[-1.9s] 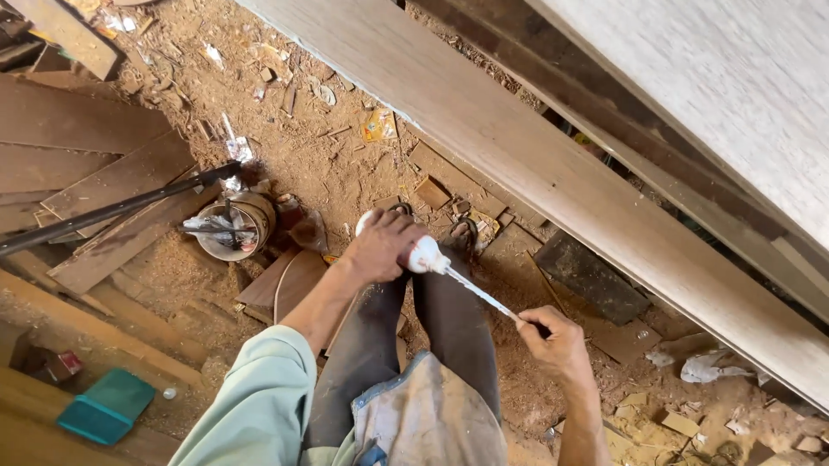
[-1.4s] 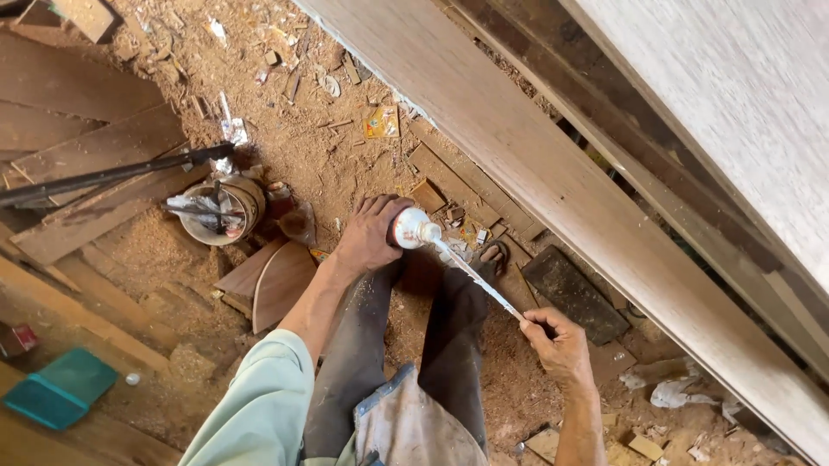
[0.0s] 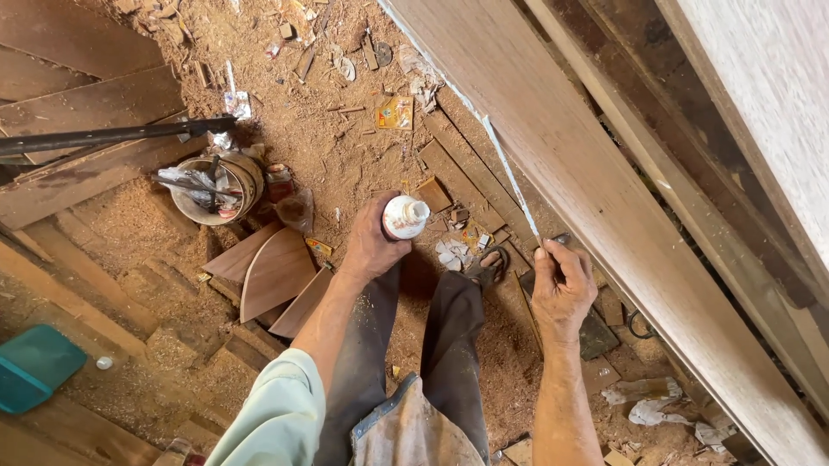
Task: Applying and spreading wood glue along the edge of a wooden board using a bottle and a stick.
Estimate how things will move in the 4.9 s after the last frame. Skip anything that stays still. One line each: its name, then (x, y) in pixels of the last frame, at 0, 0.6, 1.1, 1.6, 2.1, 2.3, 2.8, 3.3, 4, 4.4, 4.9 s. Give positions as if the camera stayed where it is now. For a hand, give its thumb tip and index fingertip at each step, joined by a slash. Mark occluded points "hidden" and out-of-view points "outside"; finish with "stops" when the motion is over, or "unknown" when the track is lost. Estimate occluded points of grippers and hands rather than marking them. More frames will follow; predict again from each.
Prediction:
white plastic glue bottle: (403, 217) (412, 221) (417, 223) (418, 223) (422, 220) (420, 226) (467, 286) (481, 293) (477, 278) (453, 248) (441, 223)
thin glue-coated stick: (513, 183) (520, 187) (531, 202) (532, 211) (509, 244) (502, 279) (510, 315) (525, 331) (543, 325) (531, 300) (510, 262)
left hand: (406, 244)/(398, 194) (413, 247)/(408, 197) (416, 250)/(413, 201) (419, 251)/(415, 201) (421, 244)/(419, 193) (422, 243)/(422, 200) (454, 301)/(487, 271) (468, 308)/(494, 285) (461, 289)/(493, 263) (440, 269)/(459, 223) (442, 251)/(440, 196)
right hand: (542, 250)/(545, 243) (549, 256)/(557, 250) (556, 268)/(564, 264) (560, 276)/(567, 273) (555, 302)/(554, 298) (558, 331)/(556, 319) (519, 324)/(521, 318) (534, 341)/(533, 336) (575, 347)/(566, 343) (578, 346)/(578, 340) (551, 309)/(554, 307)

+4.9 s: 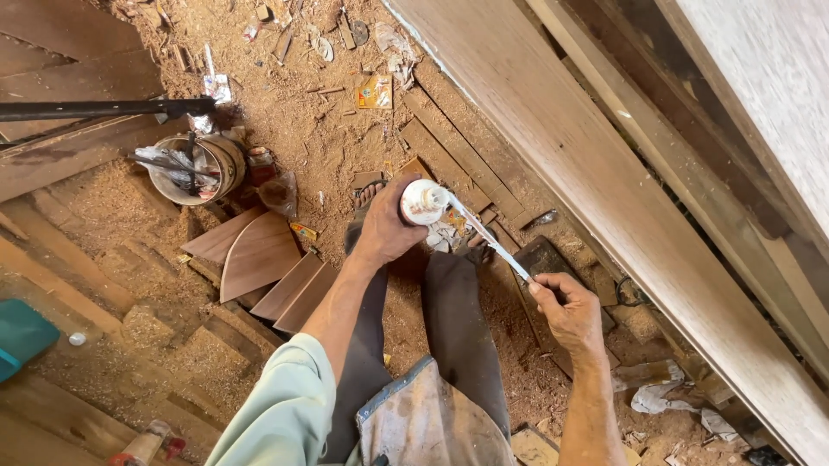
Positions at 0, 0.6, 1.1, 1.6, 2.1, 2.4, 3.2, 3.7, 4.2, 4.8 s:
white plastic glue bottle: (420, 203) (415, 187) (412, 194) (402, 194) (415, 201) (418, 203) (426, 208) (434, 213) (441, 214) (452, 215)
thin glue-coated stick: (491, 241) (508, 188) (510, 173) (509, 167) (519, 178) (517, 173) (532, 187) (548, 201) (559, 218) (555, 220)
left hand: (422, 232)/(418, 176) (431, 216)/(413, 162) (425, 225)/(408, 172) (418, 225)/(399, 172) (429, 229)/(412, 176) (433, 232)/(416, 180) (440, 238)/(423, 186) (447, 242)/(430, 189) (455, 244)/(439, 190) (466, 244)/(450, 191)
right hand: (533, 286)/(536, 284) (541, 248)/(545, 247) (540, 233)/(545, 233) (542, 229)/(545, 229) (554, 237)/(558, 238) (553, 233)/(559, 233) (571, 249)/(577, 247) (586, 264)/(593, 263) (596, 277)/(603, 276) (594, 278)/(601, 276)

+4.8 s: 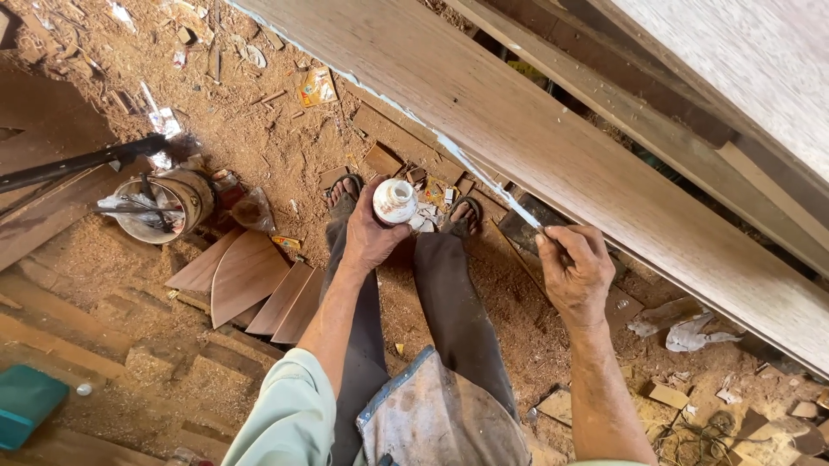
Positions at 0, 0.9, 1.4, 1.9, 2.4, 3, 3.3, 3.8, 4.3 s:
white plastic glue bottle: (394, 203) (414, 202) (429, 209) (435, 227) (444, 264) (483, 295) (512, 328) (606, 392) (606, 381)
thin glue-coated stick: (492, 185) (524, 201) (528, 212) (509, 262) (496, 292) (523, 340) (551, 366) (643, 430) (678, 438)
left hand: (413, 229)/(387, 179) (434, 229)/(408, 178) (449, 234)/(425, 184) (436, 247)/(430, 203) (427, 279)/(456, 244) (466, 306)/(509, 285) (494, 341)/(540, 319) (584, 399)/(626, 381) (587, 393)/(621, 365)
right hand: (543, 236)/(550, 232) (571, 252)/(578, 249) (575, 261)/(581, 257) (567, 300)/(568, 291) (515, 300)/(517, 310) (526, 348)/(532, 350) (558, 376)/(561, 376) (647, 440)/(645, 436) outside

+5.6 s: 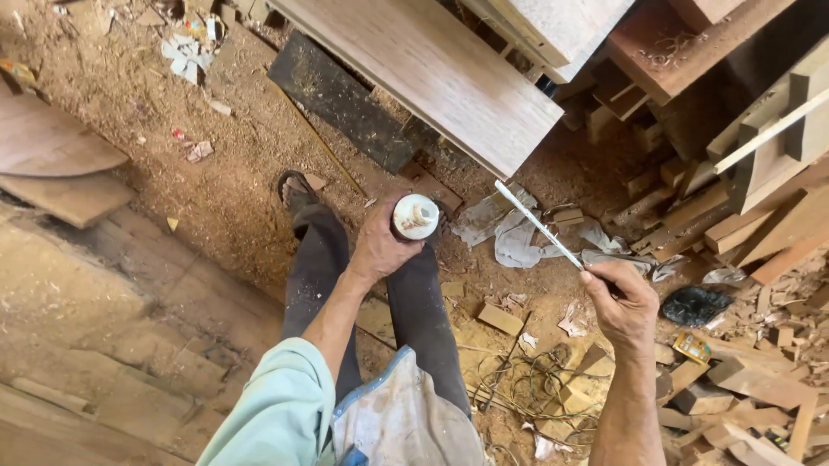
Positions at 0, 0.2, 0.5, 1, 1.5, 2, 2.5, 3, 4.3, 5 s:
white plastic glue bottle: (414, 217) (403, 213) (399, 213) (396, 210) (392, 209) (391, 208) (391, 208) (391, 207) (398, 213) (397, 226)
thin glue-coated stick: (540, 225) (540, 223) (537, 214) (525, 202) (523, 188) (524, 174) (511, 164) (502, 150) (468, 231) (442, 237)
left hand: (421, 242)/(409, 194) (410, 239)/(396, 191) (405, 240)/(392, 191) (404, 236)/(390, 188) (400, 236)/(384, 188) (400, 236)/(382, 185) (400, 236)/(383, 186) (401, 235)/(383, 185) (392, 235)/(391, 185) (395, 243)/(402, 204)
right hand: (583, 272)/(586, 268) (582, 270)/(587, 267) (579, 262)/(585, 260) (570, 247)/(576, 244) (568, 238)/(576, 234) (566, 230)/(573, 227) (552, 221)/(561, 219) (540, 212)/(549, 209) (518, 248)/(517, 246) (443, 246)/(446, 242)

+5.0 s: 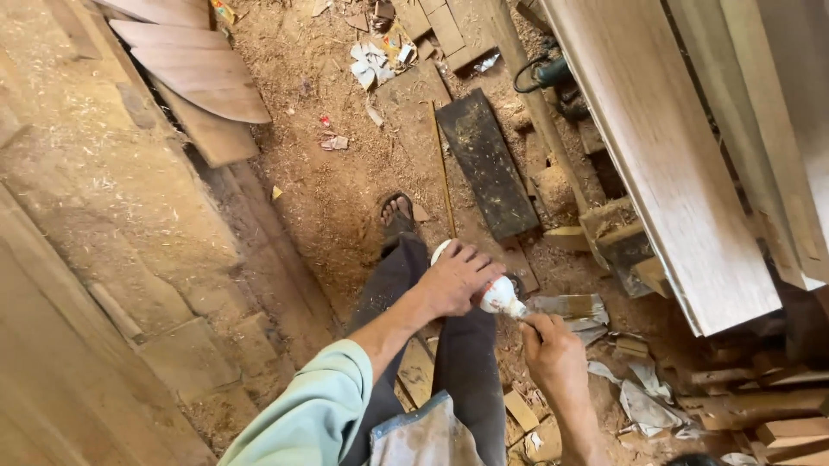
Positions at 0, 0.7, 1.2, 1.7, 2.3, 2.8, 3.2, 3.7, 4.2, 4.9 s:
white plastic glue bottle: (482, 282) (487, 242) (485, 250) (481, 245) stops
thin glue-coated stick: (526, 320) (618, 320) (649, 291) (648, 275) (647, 256) (659, 284) (639, 287) (639, 261) stops
left hand: (470, 295)/(499, 268) (477, 261)/(494, 216) (474, 271)/(492, 225) (471, 268)/(489, 221) (470, 268)/(487, 221) stops
right hand: (524, 329)/(526, 326) (646, 389)/(647, 388) (661, 360)/(668, 362) (652, 345)/(661, 348) (650, 328)/(659, 333) (661, 352)/(672, 358) (645, 352)/(655, 358) (646, 332)/(648, 334) (647, 325)/(645, 325) (649, 328)/(647, 326)

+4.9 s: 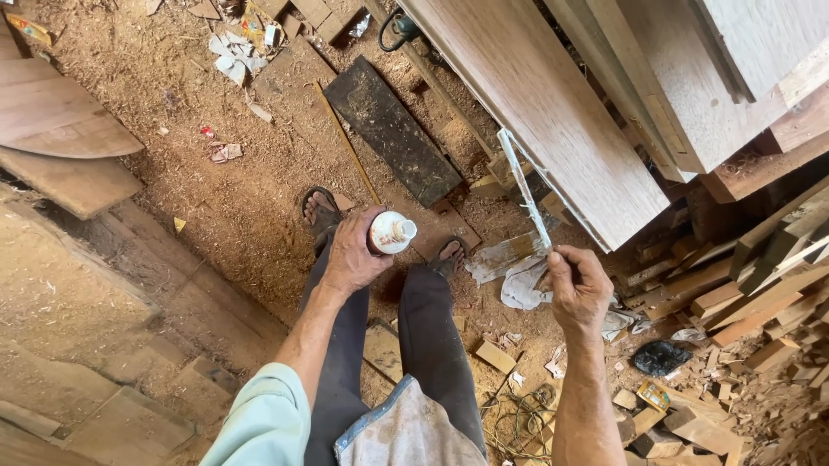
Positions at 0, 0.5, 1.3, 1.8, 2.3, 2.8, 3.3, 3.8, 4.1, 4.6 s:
white plastic glue bottle: (389, 233) (389, 232) (384, 222) (402, 245) (401, 243) (401, 222) (393, 210) (385, 212) stops
thin glue-coated stick: (526, 192) (523, 181) (466, 258) (446, 260) (443, 263) (477, 255) (480, 244) (525, 200) (532, 192) (525, 185)
left hand: (387, 258)/(383, 210) (389, 258)/(384, 209) (398, 242)/(377, 195) (390, 264)/(410, 220) (387, 260)/(411, 220) (389, 243)/(399, 193) (396, 233)/(386, 182) (399, 234)/(377, 188) (397, 237)/(376, 191) (395, 240)/(375, 192)
right hand: (555, 252)/(553, 251) (552, 242)/(549, 243) (526, 291)/(526, 281) (455, 272)/(457, 272) (451, 273)/(451, 269) (529, 288)/(527, 282) (530, 287)/(531, 282) (550, 261)/(554, 258) (554, 257)/(558, 253) (550, 249)/(556, 247)

